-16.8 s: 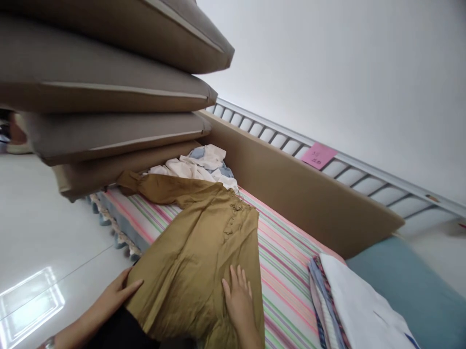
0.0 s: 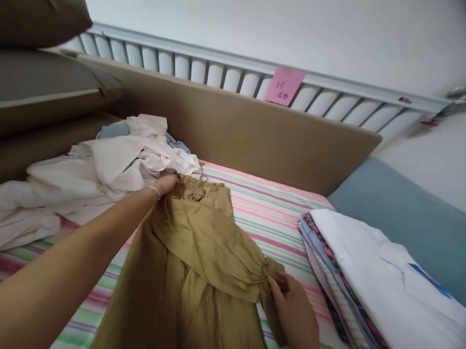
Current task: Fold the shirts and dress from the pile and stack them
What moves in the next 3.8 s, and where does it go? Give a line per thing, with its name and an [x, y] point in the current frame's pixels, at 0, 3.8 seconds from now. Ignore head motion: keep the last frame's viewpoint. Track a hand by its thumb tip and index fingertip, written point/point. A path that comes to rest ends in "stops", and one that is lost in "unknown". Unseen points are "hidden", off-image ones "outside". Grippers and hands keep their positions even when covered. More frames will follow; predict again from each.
olive brown long-sleeved blouse: [193, 267] outside
left hand: [183, 185]/[180, 186] outside
right hand: [273, 278]/[276, 275] outside

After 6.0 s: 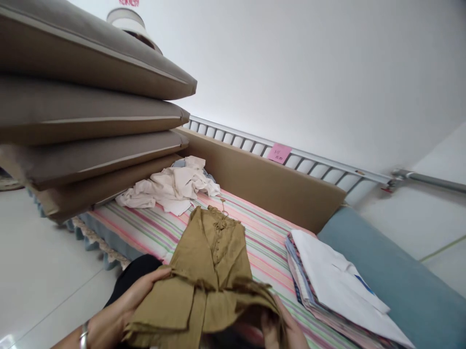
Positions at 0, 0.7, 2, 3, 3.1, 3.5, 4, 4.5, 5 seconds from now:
olive brown long-sleeved blouse: [211, 271] [218, 254] [218, 260] [219, 260] [219, 261] [219, 260] [220, 261] [220, 260] [217, 259]
left hand: [174, 271]/[182, 282] [194, 263]/[195, 247] [180, 253]/[180, 246] [186, 266]/[192, 263] [183, 263]/[190, 252] [183, 253]/[188, 251] [183, 255]/[191, 247] [195, 265]/[201, 265] [175, 258]/[176, 247]

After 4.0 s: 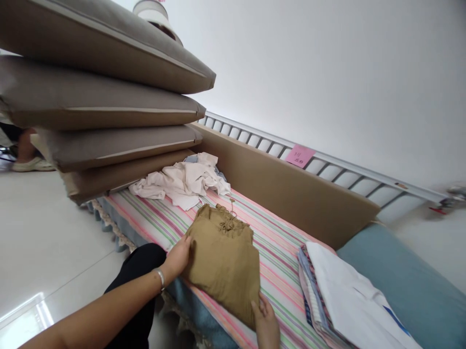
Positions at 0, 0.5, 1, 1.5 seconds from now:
left hand: [187, 249]/[195, 242] [197, 261]/[204, 262] [179, 251]/[180, 241] [181, 254]/[186, 248]
right hand: [253, 298]/[257, 292] [254, 298]/[257, 292] [256, 300]/[258, 294] [255, 287]/[254, 283]

